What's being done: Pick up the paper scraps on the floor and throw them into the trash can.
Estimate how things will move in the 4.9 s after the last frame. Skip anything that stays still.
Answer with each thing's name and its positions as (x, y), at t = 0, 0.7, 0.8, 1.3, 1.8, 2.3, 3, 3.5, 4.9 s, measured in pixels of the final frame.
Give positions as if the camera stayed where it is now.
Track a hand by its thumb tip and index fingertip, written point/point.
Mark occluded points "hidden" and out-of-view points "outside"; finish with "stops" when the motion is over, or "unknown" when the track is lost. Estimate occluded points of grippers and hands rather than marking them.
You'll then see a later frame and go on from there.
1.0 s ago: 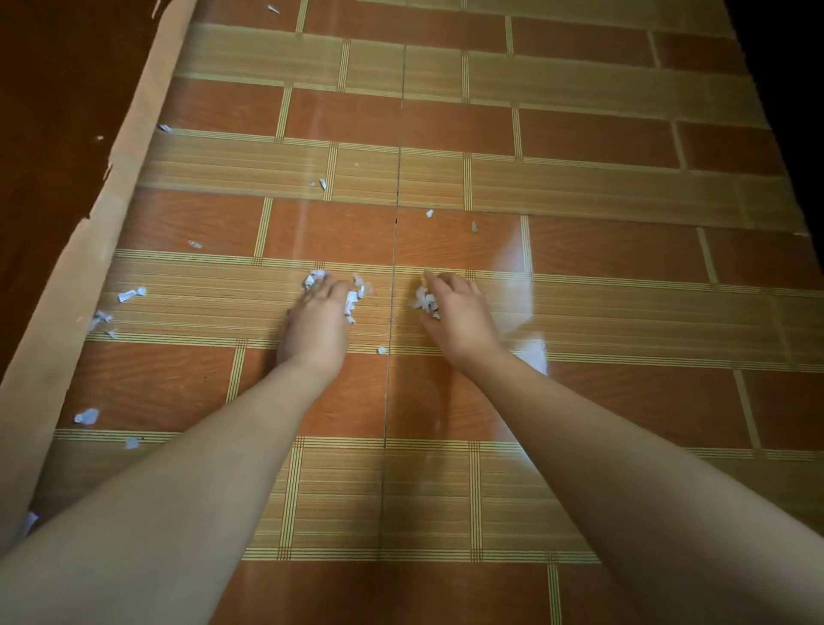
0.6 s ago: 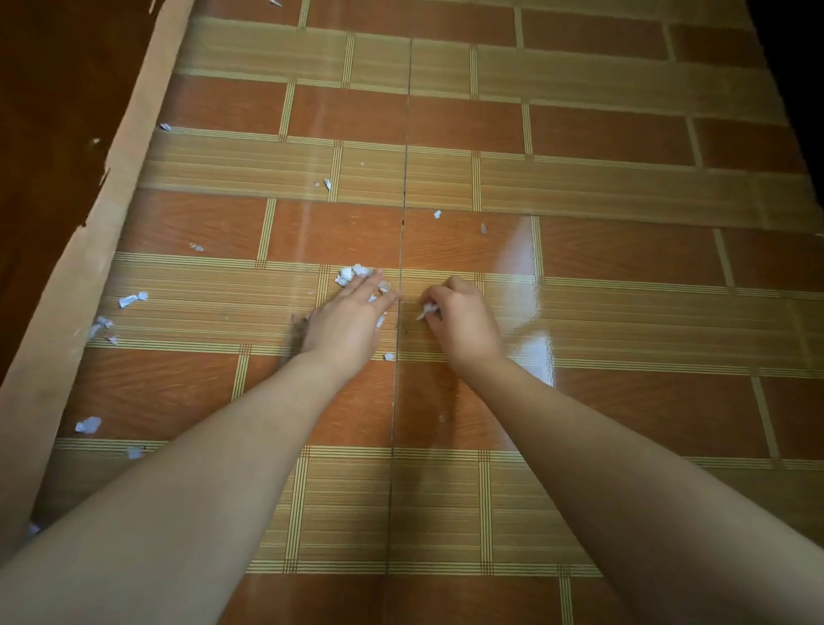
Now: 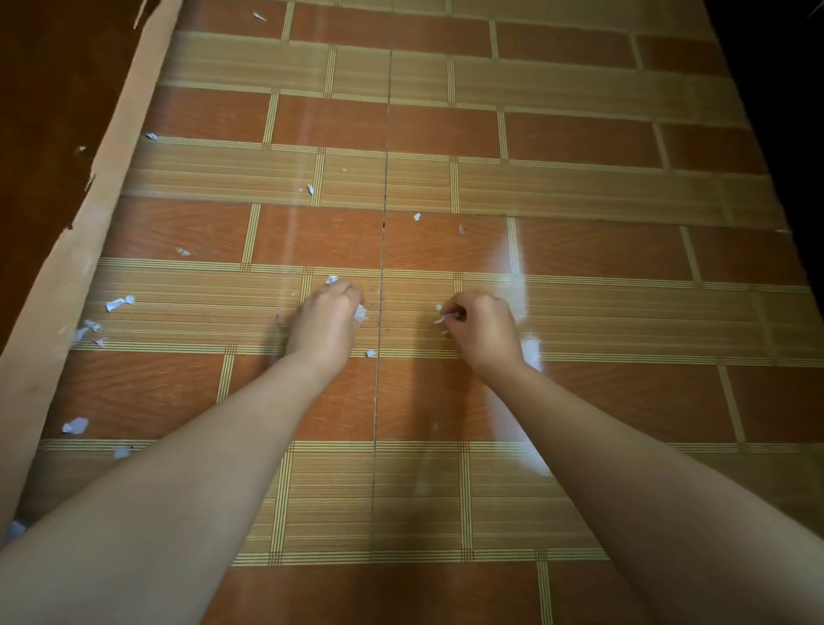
large bunch of white paper scraps: (350, 302) outside hidden hidden hidden hidden hidden hidden hidden
small bunch of white paper scraps: (444, 314) outside hidden hidden hidden hidden hidden hidden hidden
left hand: (348, 313)/(357, 300) outside unknown
right hand: (455, 316)/(443, 314) outside unknown

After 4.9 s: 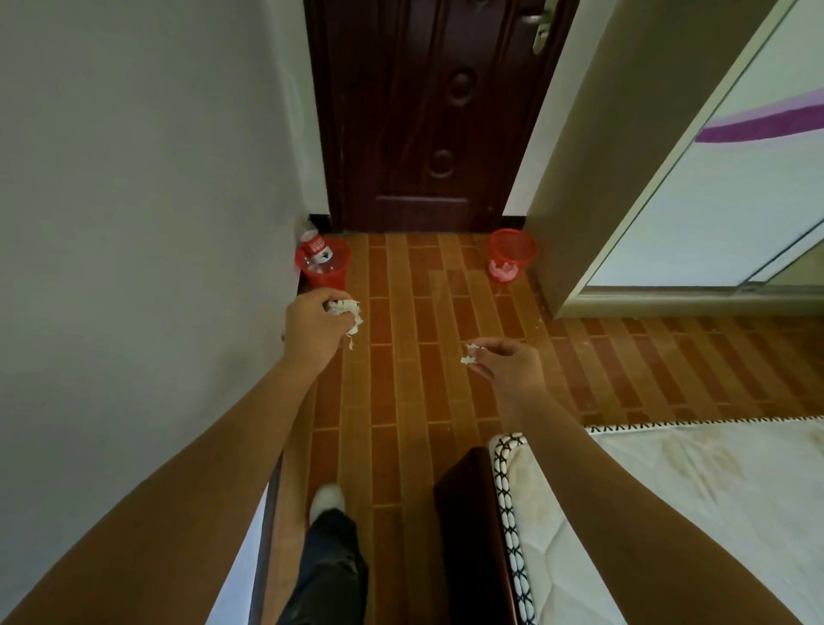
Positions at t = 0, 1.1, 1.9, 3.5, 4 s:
large bunch of white paper scraps: (345, 313) (479, 132) (522, 151) hidden (502, 259)
small bunch of white paper scraps: (470, 354) (535, 173) (555, 176) (530, 257) (528, 252)
left hand: (354, 311)/(350, 295) (478, 139)/(482, 135) (521, 155)/(526, 153) (510, 264)/(510, 265) (510, 246)/(516, 246)
right hand: (470, 352)/(470, 344) (535, 172)/(536, 169) (555, 178)/(556, 173) (531, 258)/(531, 255) (529, 254)/(528, 251)

